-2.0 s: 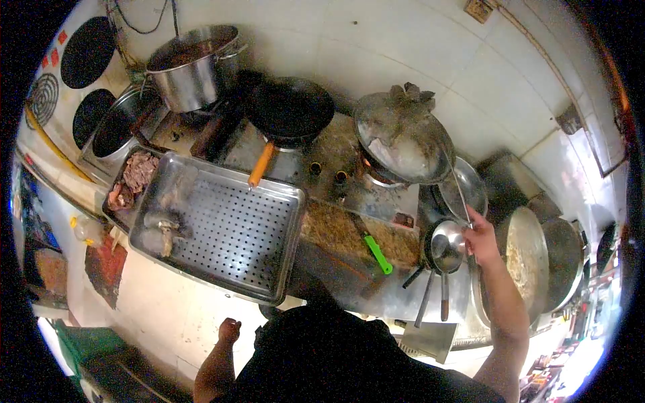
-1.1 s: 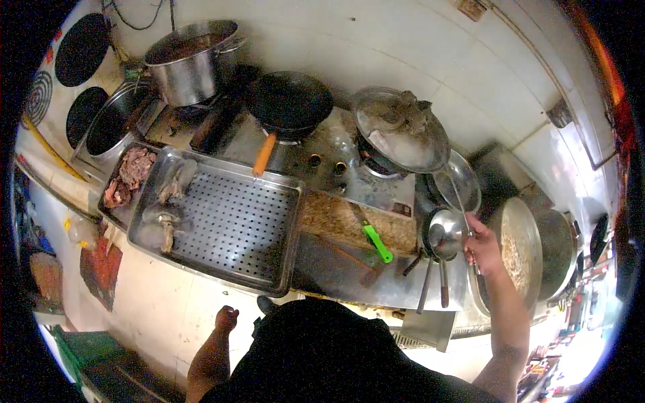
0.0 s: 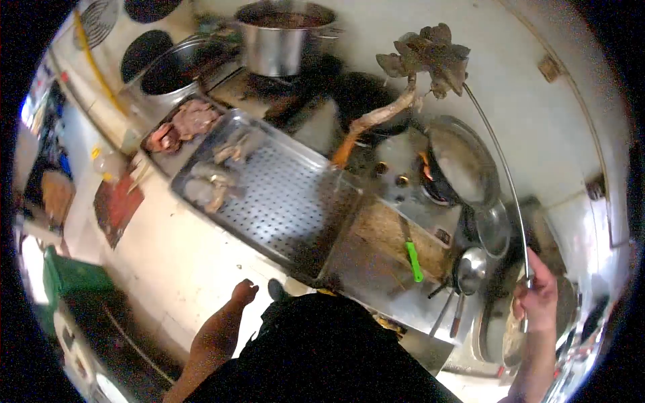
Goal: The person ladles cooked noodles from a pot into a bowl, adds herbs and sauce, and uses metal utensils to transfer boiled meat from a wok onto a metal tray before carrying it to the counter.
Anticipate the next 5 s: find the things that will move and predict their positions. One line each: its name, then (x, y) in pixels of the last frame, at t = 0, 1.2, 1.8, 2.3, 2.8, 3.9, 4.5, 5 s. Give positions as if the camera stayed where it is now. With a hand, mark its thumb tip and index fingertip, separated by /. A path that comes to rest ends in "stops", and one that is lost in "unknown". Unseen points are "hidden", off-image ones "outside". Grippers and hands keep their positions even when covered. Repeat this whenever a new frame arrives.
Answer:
long metal meat hook: (509, 181) (293, 181) (261, 108) (313, 193) (339, 186) (527, 210) (526, 200) (501, 206)
lobed boiled offal with long tube: (423, 69) (264, 160) (246, 158) (256, 163) (262, 160) stops
left hand: (257, 288)/(251, 284) (236, 259)/(244, 261) (257, 249)/(258, 254) (259, 250)/(260, 253) (260, 249)/(261, 250) (253, 273)/(258, 283) (248, 279)/(251, 288) (245, 285)/(247, 294)
right hand: (522, 298)/(525, 250) (346, 216)/(325, 191) (329, 87)/(301, 82) (394, 211)/(366, 191) (412, 233)/(394, 210) (552, 243)/(546, 232) (550, 221)/(548, 219) (511, 240)/(512, 232)

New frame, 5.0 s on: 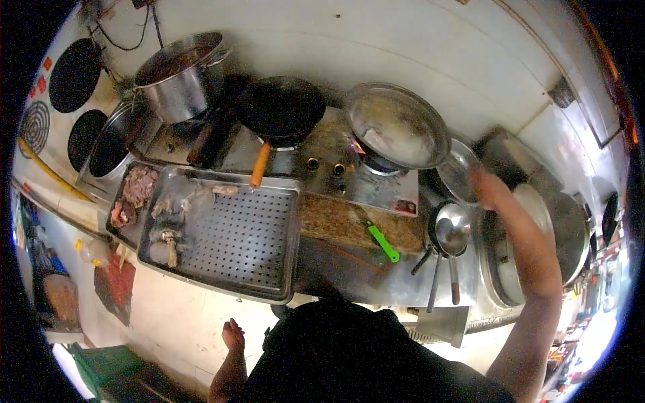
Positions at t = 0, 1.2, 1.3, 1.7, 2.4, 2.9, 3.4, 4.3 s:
long metal meat hook: (448, 155) (442, 160) (450, 162) (448, 172) (449, 175) (454, 152) (446, 174) (424, 174)
left hand: (231, 319)/(237, 326) (231, 313)/(235, 321) (231, 311)/(236, 319) (234, 308)/(238, 316) (234, 307)/(237, 316) (242, 313)/(242, 321) stops
right hand: (474, 188)/(472, 179) (459, 205)/(458, 196) (466, 205)/(464, 194) (468, 215)/(466, 200) (497, 218)/(495, 203) (508, 188)/(493, 168) (458, 203)/(454, 197) (436, 223)/(435, 214)

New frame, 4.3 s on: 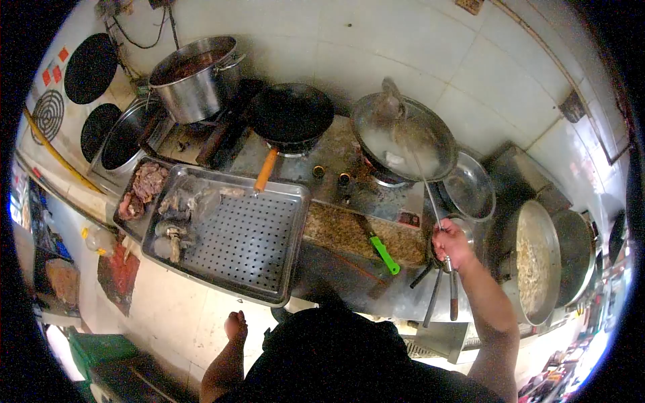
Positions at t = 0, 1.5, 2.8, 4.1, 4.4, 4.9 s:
long metal meat hook: (426, 186) (455, 183) (260, 222) (214, 171) (202, 174) (214, 151)
large gray boiled meat piece: (389, 106) (402, 80) (224, 206) (230, 206) (219, 204) (223, 205)
left hand: (240, 312)/(241, 320) (236, 307)/(236, 315) (228, 297)/(236, 303) (236, 288)/(242, 290) stops
right hand: (436, 237)/(436, 228) (467, 251)/(467, 243) (328, 253)/(326, 247) (252, 140)/(244, 136) (235, 145)/(233, 142) (277, 106)/(269, 106)

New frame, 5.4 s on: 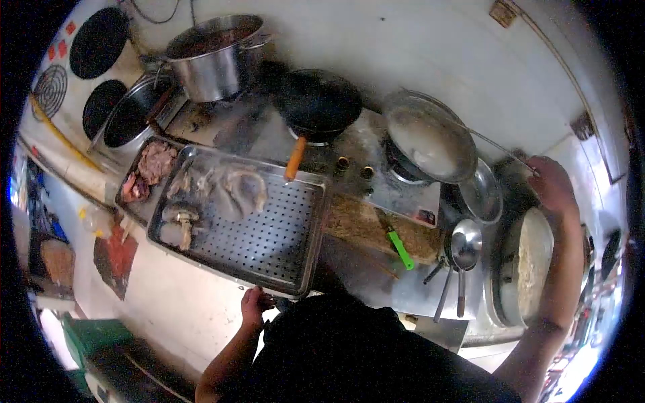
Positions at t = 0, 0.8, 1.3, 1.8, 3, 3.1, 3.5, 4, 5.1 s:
long metal meat hook: (491, 143) (482, 175) (474, 181) (501, 177) (501, 208) (519, 225) (486, 291) (443, 303) (443, 303)
perforated metal skimmer: hidden hidden hidden hidden hidden hidden hidden (443, 240) (496, 204)
left hand: (256, 286)/(262, 292) (250, 292)/(258, 299) (245, 295)/(250, 303) (247, 296)/(250, 303) (248, 290)/(248, 298) (249, 289)/(248, 299) (246, 292)/(246, 300) (252, 300)/(249, 306) (261, 305)/(255, 309)
right hand: (532, 179)/(529, 161) (518, 199)/(519, 199) (486, 202)/(486, 192) (533, 201)/(532, 193) (519, 258)/(520, 247) (517, 269)/(520, 259) (463, 332)/(468, 327) (441, 312)/(444, 310) (467, 291)/(466, 281)

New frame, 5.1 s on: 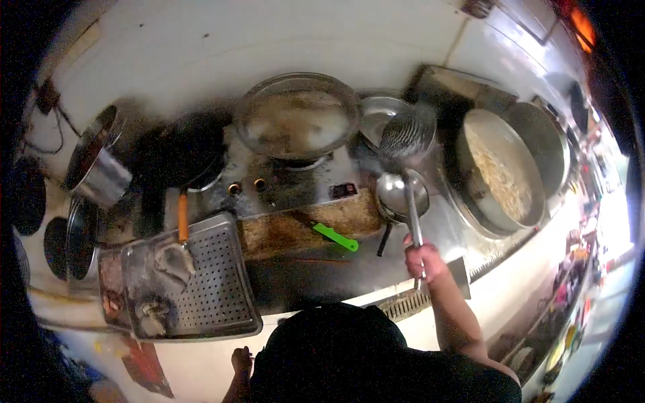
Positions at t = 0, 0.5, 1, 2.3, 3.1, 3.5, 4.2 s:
perforated metal skimmer: (405, 138) (327, 68) (315, 119) (289, 114) (298, 109) (298, 113) (267, 135)
heap of boiled meat slices: hidden hidden hidden (272, 109) (279, 105) (278, 113) (216, 159)
left hand: (247, 347)/(246, 353) (253, 355)/(251, 359) (257, 359)/(258, 363) (258, 362)/(259, 365) (251, 355)/(253, 359) (251, 359)/(255, 363) (241, 353)/(244, 354)
right hand: (414, 251)/(407, 241) (373, 127)/(369, 116) (372, 131)/(378, 132) (337, 153)/(344, 156) (360, 164)/(369, 172) (363, 170)/(364, 173) (356, 220)/(348, 213)

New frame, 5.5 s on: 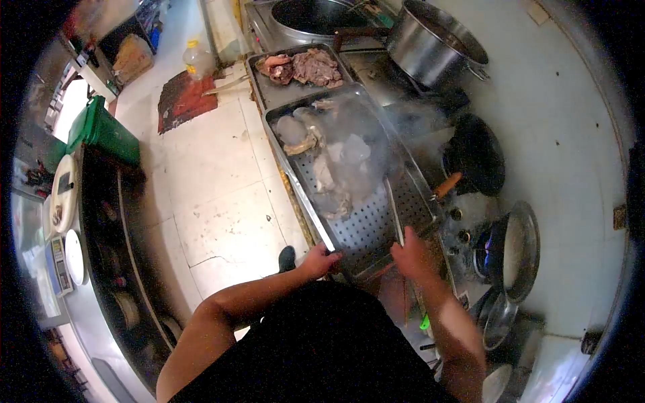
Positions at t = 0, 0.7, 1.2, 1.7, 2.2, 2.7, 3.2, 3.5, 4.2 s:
perforated metal skimmer: (368, 156) (517, 155) (549, 267) (523, 285) (530, 254) (543, 263) (538, 278) (541, 271) (399, 188)
small boiled meat scraps: hidden hidden hidden hidden (531, 252) (547, 257) (539, 272) (542, 271) (396, 189)
right hand: (399, 246)/(407, 231) (493, 278)/(492, 272) (518, 321)/(524, 319) (518, 313)/(514, 316) (517, 300)/(515, 302) (517, 319)/(516, 320) (513, 333)/(513, 337) (509, 342)/(508, 338) (407, 302)/(404, 296)

